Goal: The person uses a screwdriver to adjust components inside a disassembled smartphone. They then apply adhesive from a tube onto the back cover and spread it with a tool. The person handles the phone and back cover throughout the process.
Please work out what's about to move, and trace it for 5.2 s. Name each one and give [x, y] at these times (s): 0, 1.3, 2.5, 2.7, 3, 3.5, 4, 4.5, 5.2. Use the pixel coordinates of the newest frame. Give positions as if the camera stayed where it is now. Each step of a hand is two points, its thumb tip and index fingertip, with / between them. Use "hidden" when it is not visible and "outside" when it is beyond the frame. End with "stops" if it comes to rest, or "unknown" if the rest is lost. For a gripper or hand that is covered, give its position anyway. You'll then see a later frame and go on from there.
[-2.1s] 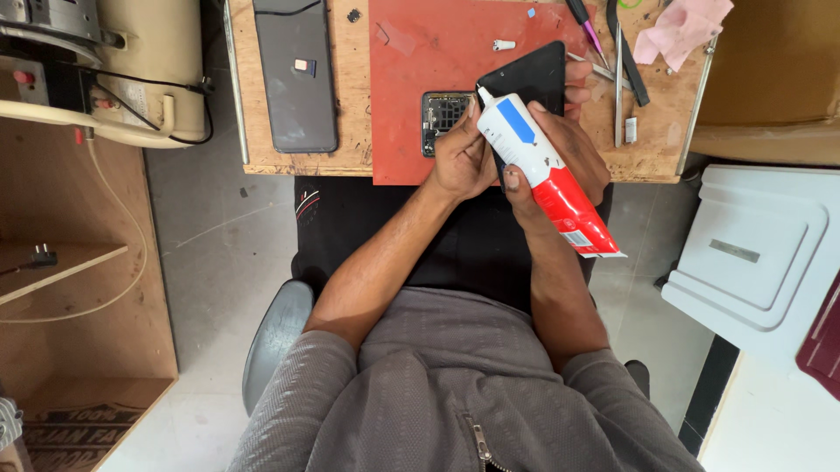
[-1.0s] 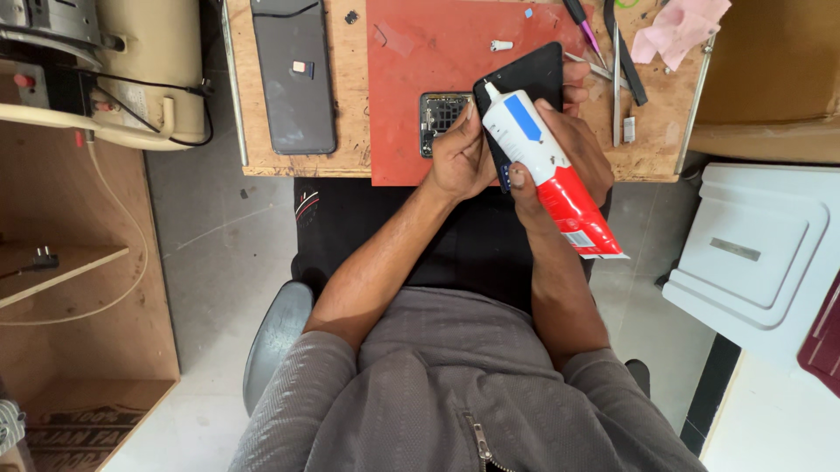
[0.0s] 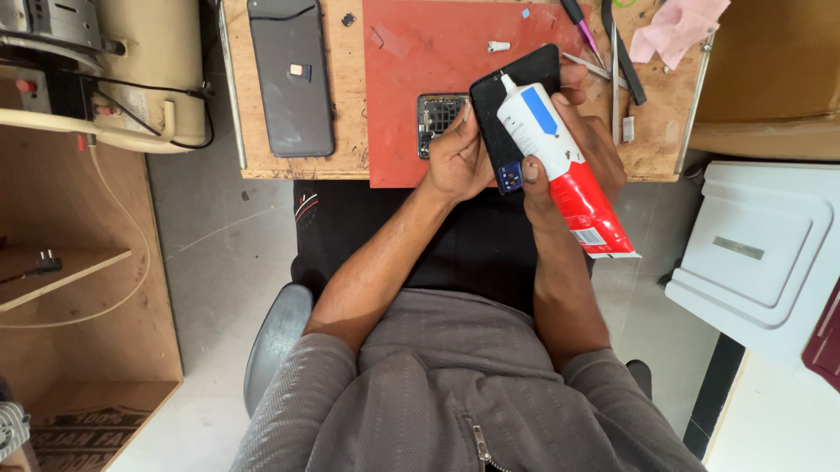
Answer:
black phone back cover: [518, 110] [519, 121] [523, 122] [522, 123] [510, 114] [496, 89] [518, 123] [482, 105] [491, 118]
red and white adhesive tube: [560, 167] [587, 158] [604, 156] [604, 156] [656, 158] [624, 107] [652, 79] [617, 61] [523, 190]
left hand: [470, 106]/[510, 92] [470, 112]/[510, 91] [472, 113]/[510, 89] [470, 115]/[507, 90] [461, 106]/[505, 73] [429, 87]/[498, 23] [471, 66]/[545, 101] [448, 68]/[517, 58] [454, 74]/[516, 83]
right hand: [526, 155]/[563, 104] [556, 139]/[587, 93] [571, 137]/[606, 87] [572, 136]/[603, 88] [648, 182]/[655, 87] [548, 126]/[569, 93] [557, 99]/[663, 22] [559, 84]/[631, 14] [488, 182]/[514, 134]

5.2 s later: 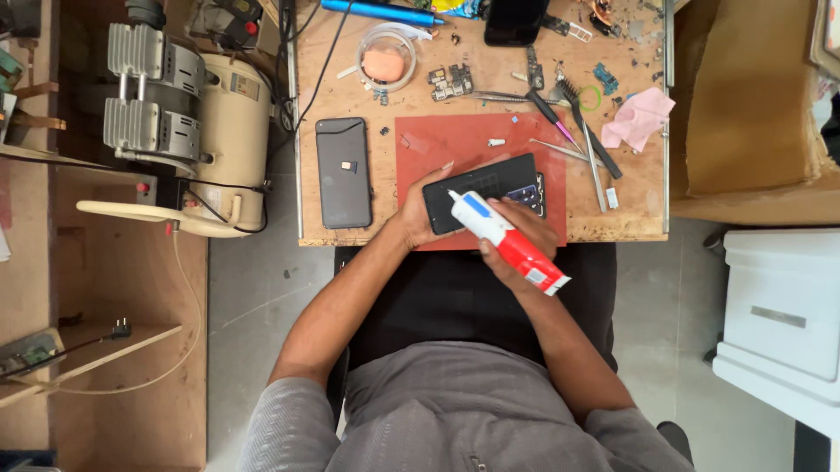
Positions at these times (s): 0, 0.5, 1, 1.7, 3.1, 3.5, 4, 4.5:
red and white adhesive tube: [507, 241] [474, 237] [469, 239] [470, 238] [482, 235] stops
left hand: [450, 161]/[500, 166] [444, 163]/[494, 163] [436, 154]/[496, 160] [434, 153]/[495, 160] [431, 150]/[501, 160] stops
right hand: [478, 235]/[496, 200] [448, 233]/[464, 200] [445, 230]/[461, 200] [448, 230]/[465, 200] [457, 227]/[475, 197] [460, 227]/[479, 195] [464, 224]/[482, 195] [468, 224]/[487, 195]

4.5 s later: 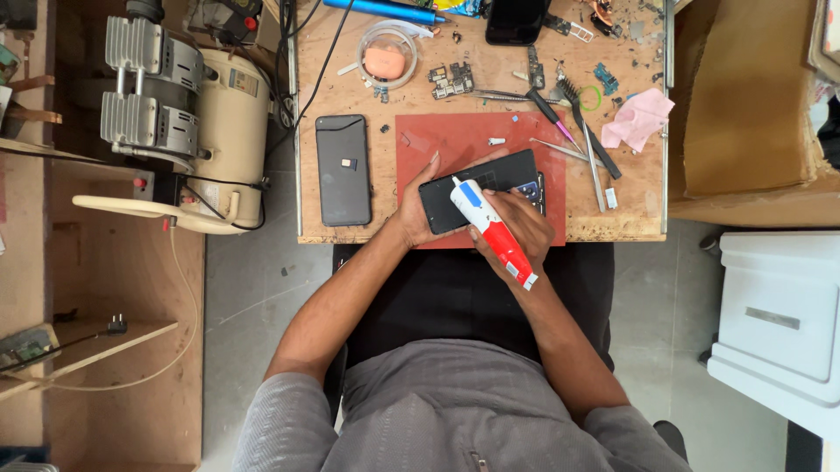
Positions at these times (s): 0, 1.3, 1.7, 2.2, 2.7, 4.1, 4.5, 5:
red and white adhesive tube: [492, 231] [505, 226] [517, 225] [522, 224] [527, 221] [540, 220] [541, 219] [546, 216]
left hand: [431, 146]/[504, 157] [430, 143]/[502, 159] [430, 145]/[501, 157] [430, 145]/[501, 157] [428, 146]/[500, 156] [429, 152]/[490, 174] stops
right hand: [471, 222]/[491, 192] [483, 217]/[506, 185] [489, 215]/[511, 184] [493, 214]/[516, 184] [500, 212]/[522, 184] [516, 207]/[539, 179] [520, 205]/[542, 179] [523, 202]/[548, 176]

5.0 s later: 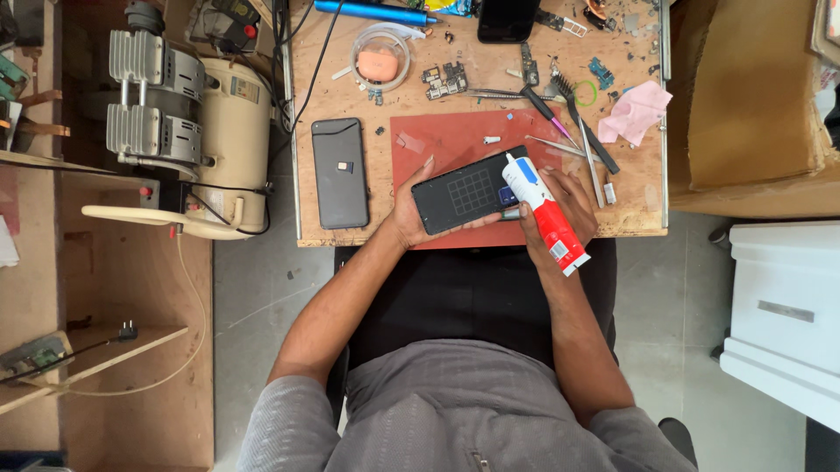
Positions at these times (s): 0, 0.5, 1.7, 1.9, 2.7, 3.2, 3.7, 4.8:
black phone back cover: [474, 190] [473, 191] [474, 189] [472, 202] [461, 192] [460, 193] [397, 167] [408, 200]
red and white adhesive tube: [543, 212] [552, 211] [610, 222] [606, 211] [485, 208] [479, 208] [589, 124] [423, 151]
small white tube cap: [492, 139] [492, 139] [492, 139] [492, 139] [492, 139] [492, 139] [492, 139] [501, 162]
left hand: [427, 152]/[486, 167] [428, 153]/[487, 166] [435, 177]/[498, 152] [445, 200]/[495, 151] [413, 154]/[480, 145] [413, 154]/[480, 145] [334, 133]/[399, 107] [371, 154]/[430, 151]
right hand: [520, 199]/[544, 173] [526, 197]/[548, 172] [591, 213]/[600, 184] [595, 209]/[598, 180] [457, 205]/[471, 170] [451, 207]/[466, 175] [553, 130]/[543, 100] [500, 162]/[499, 154]

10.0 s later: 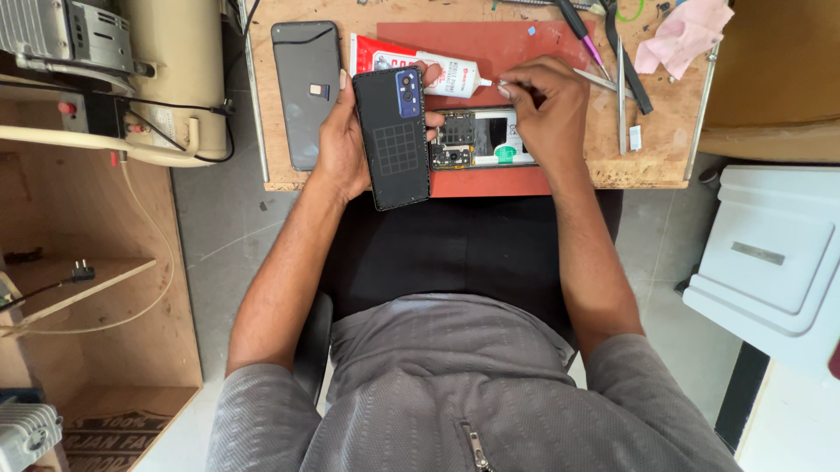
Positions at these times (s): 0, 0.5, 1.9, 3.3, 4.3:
black phone back cover: [392, 138] [393, 139] [394, 135] [475, 186] [360, 181]
red and white adhesive tube: [415, 68] [415, 68] [534, 38] [691, 13] [691, 13]
small white tube cap: [503, 87] [483, 84] [620, 78] [703, 71] [703, 71]
left hand: [338, 74]/[417, 73] [337, 73]/[417, 71] [321, 79]/[412, 55] [425, 187]/[458, 116] [360, 179]/[359, 153]
right hand: [507, 85]/[504, 74] [492, 84]/[491, 76] [614, 81]/[621, 69] [549, 204]/[455, 196] [596, 58]/[601, 48]

